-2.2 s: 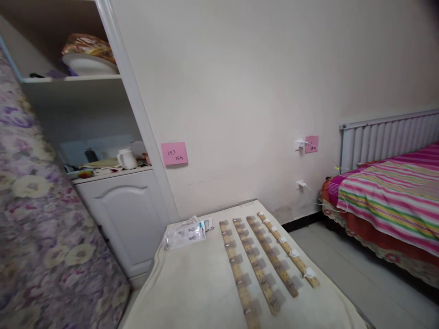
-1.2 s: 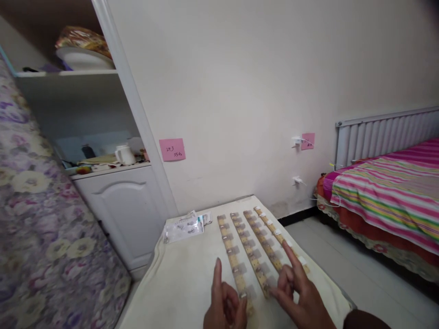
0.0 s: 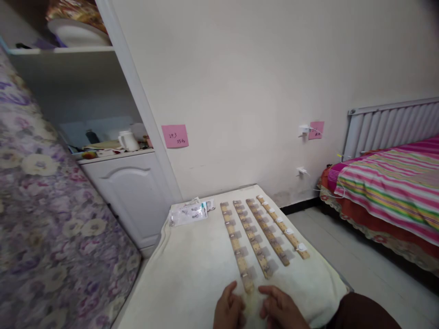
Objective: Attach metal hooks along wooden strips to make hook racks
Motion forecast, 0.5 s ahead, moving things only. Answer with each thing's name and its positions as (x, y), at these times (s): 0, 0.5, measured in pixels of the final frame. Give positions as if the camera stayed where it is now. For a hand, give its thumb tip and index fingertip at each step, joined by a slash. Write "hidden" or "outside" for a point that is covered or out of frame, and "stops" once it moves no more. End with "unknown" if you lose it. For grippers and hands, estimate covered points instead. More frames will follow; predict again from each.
right hand: (262, 294)/(259, 288) (251, 298)/(249, 287)

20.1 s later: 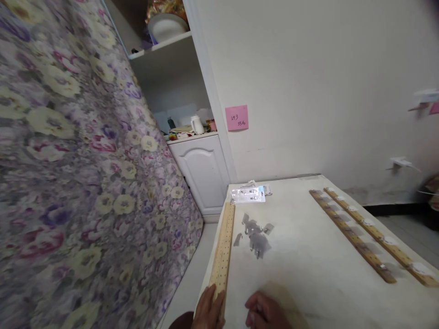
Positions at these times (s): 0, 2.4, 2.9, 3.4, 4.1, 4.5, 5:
wooden strip: (226, 253) (231, 236) stops
wooden strip with clear hooks: (348, 233) (348, 233) (348, 233) (348, 233) (348, 226) (347, 226) (340, 222)
pile of clear adhesive hooks: (256, 238) (259, 232) stops
left hand: (212, 317)/(224, 294) (251, 212)/(250, 210) (249, 219)/(247, 215) unknown

